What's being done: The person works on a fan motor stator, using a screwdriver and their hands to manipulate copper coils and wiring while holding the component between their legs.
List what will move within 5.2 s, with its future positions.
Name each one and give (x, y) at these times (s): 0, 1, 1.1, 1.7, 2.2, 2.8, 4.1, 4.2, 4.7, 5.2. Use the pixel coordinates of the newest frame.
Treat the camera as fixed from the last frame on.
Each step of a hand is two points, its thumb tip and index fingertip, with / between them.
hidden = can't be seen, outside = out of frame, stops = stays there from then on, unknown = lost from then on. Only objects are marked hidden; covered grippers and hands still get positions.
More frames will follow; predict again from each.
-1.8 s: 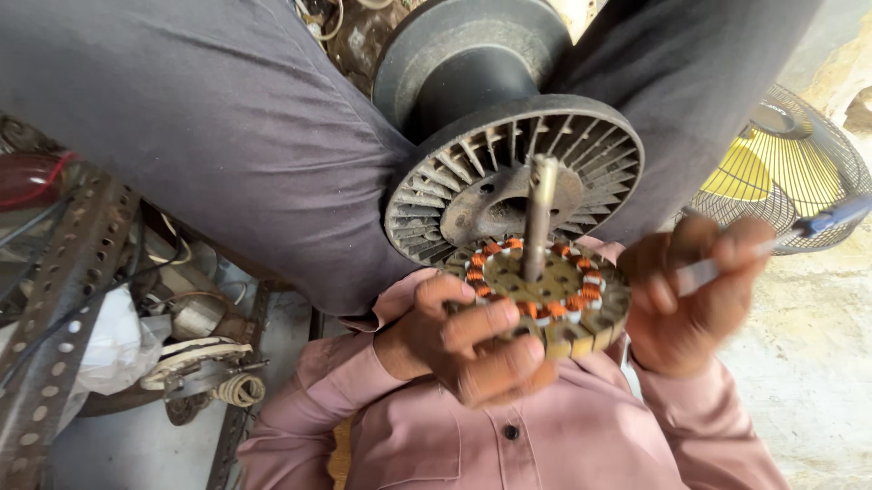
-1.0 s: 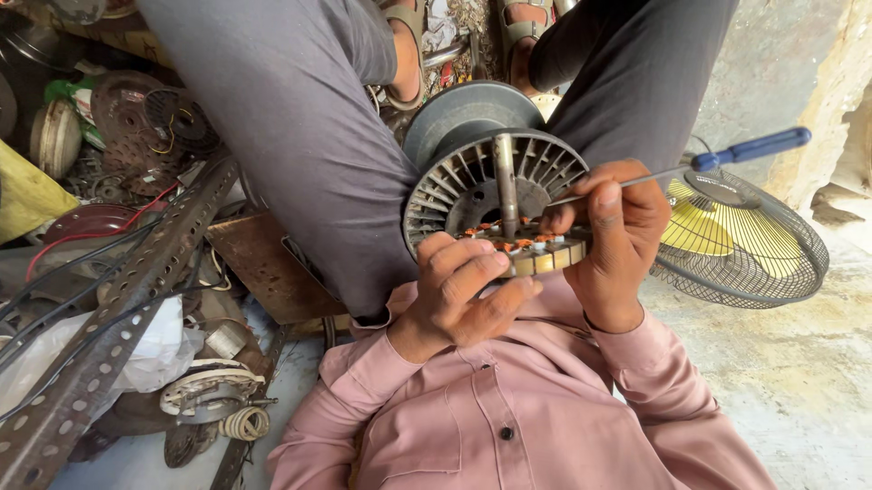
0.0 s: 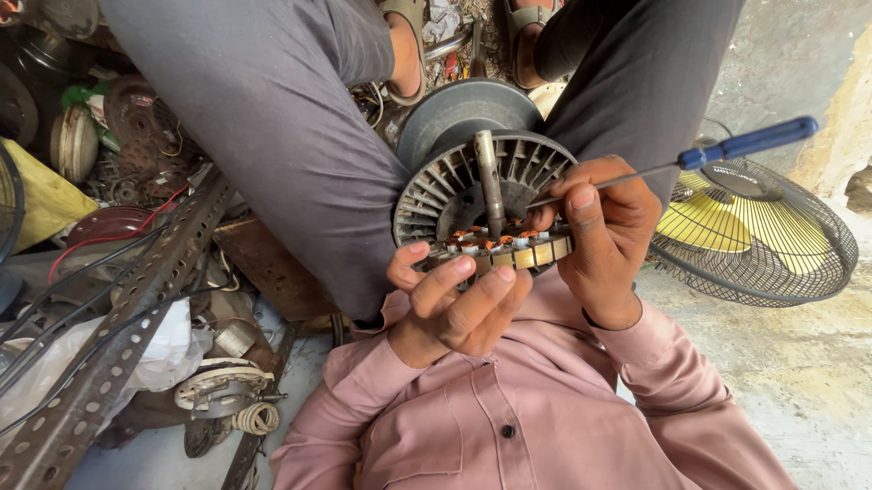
fan motor stator with copper coils and shaft: (499, 249) (483, 213) (481, 212) (482, 213) (482, 200) (501, 207) (502, 214) (499, 216) (499, 207) (496, 226)
blue-handled screwdriver: (676, 163) (538, 79) (525, 74) (519, 87) (555, 65) (650, 74) (671, 101) (671, 108) (709, 284) (615, 304)
left hand: (509, 265)/(513, 277) (484, 259)/(476, 250) (482, 258)/(478, 249) (490, 261)/(481, 245) (468, 215)/(481, 198) (507, 204)/(504, 198) (519, 205)/(514, 200) (519, 207)/(514, 203) (505, 243)/(507, 196) (504, 257)/(498, 211)
right hand: (587, 192)/(564, 195) (543, 216)/(545, 226) (535, 211)/(537, 223) (541, 220)/(534, 226) (555, 192)/(548, 198) (602, 181)/(582, 189) (621, 181)/(594, 188) (623, 184)/(596, 189) (641, 305)/(636, 296) (569, 285)/(577, 282)

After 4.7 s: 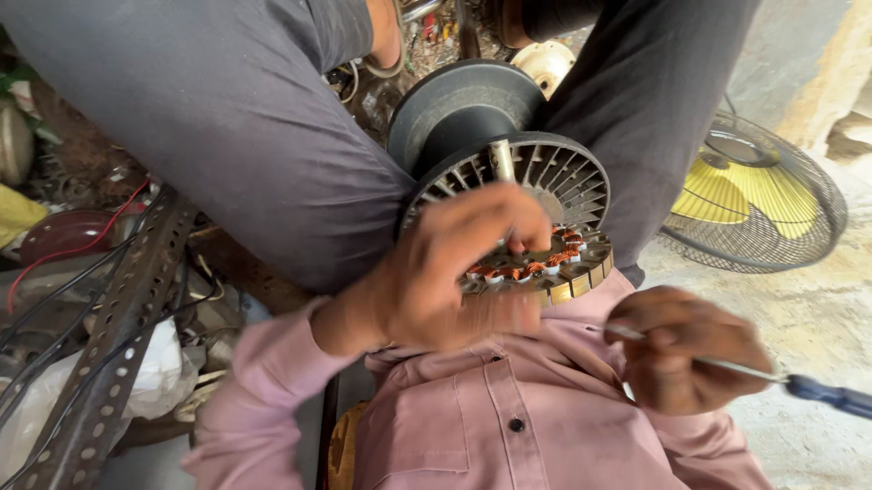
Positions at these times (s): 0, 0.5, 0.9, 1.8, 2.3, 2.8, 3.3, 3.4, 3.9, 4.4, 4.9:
fan motor stator with copper coils and shaft: (523, 263) (517, 274) (517, 274) (518, 277) (527, 285) (531, 291) (527, 274) (529, 269) (539, 286) (544, 299) (529, 296)
blue-handled screwdriver: (781, 381) (701, 405) (699, 416) (663, 430) (670, 379) (646, 325) (718, 278) (677, 250) (576, 222) stops
left hand: (533, 304)/(531, 249) (525, 303)/(521, 264) (531, 298)/(522, 273) (538, 300)/(525, 272) (537, 300)/(525, 278) (540, 317)/(524, 308) (530, 292)/(547, 298) (528, 294)/(540, 297) (514, 330)/(500, 322) (547, 305)/(514, 268) (539, 315)/(517, 254)
right hand: (670, 342)/(663, 330) (597, 330)/(603, 322) (586, 315)/(596, 312) (579, 311)/(593, 317) (590, 330)/(589, 314) (590, 324)/(583, 310) (629, 265)/(630, 263) (605, 255)/(610, 253) (545, 286)/(568, 286) (570, 303)/(592, 307) (565, 300)/(595, 301)

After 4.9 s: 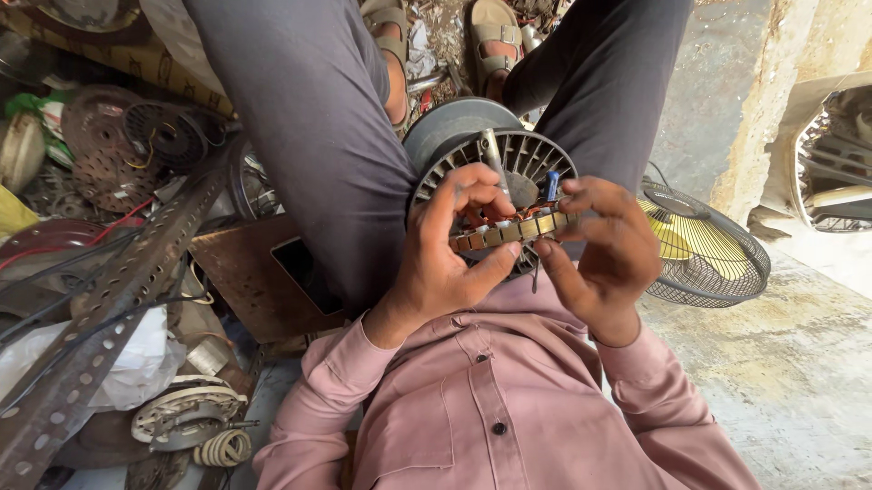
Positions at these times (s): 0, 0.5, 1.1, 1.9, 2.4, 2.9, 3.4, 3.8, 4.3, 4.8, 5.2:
fan motor stator with copper coils and shaft: (505, 227) (500, 232) (495, 215) (495, 198) (497, 204) (491, 228) (494, 236) (502, 228) (512, 218) (506, 213) (505, 237)
blue-handled screwdriver: (548, 204) (548, 204) (548, 204) (548, 204) (548, 204) (579, 222) (599, 340) (561, 328) (562, 311) (627, 273) (574, 233)
left hand: (513, 242)/(497, 178) (508, 244)/(506, 214) (507, 246)/(495, 206) (521, 227)/(499, 195) (521, 240)/(504, 202) (516, 250)/(505, 213) (511, 249)/(503, 221) (506, 239)/(501, 210) (512, 231)/(497, 205) (503, 247)/(490, 211) (497, 271)/(486, 213)
right hand: (535, 239)/(559, 235) (529, 241)/(559, 251) (533, 243)/(579, 243) (527, 230)/(526, 208) (580, 203)/(589, 170) (564, 247)/(597, 192) (584, 318)/(610, 334) (540, 292)/(562, 315) (548, 286)/(568, 308) (608, 260)/(633, 266) (559, 221)/(573, 223)

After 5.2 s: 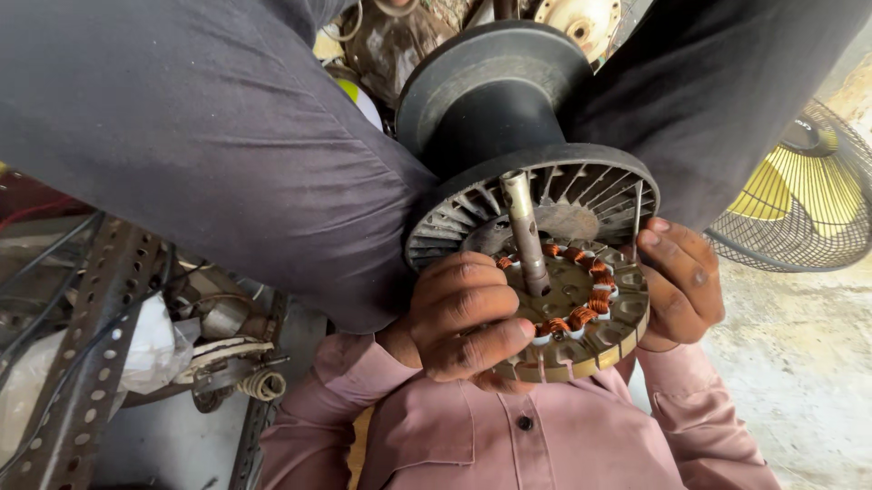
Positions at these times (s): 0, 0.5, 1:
fan motor stator with copper coils and shaft: (545, 305) (559, 307) (551, 329)
left hand: (531, 394)/(523, 332) (575, 364)/(541, 337) (554, 359)/(546, 341)
right hand: (618, 254)/(636, 264) (607, 268)/(627, 262) (626, 354)/(646, 357)

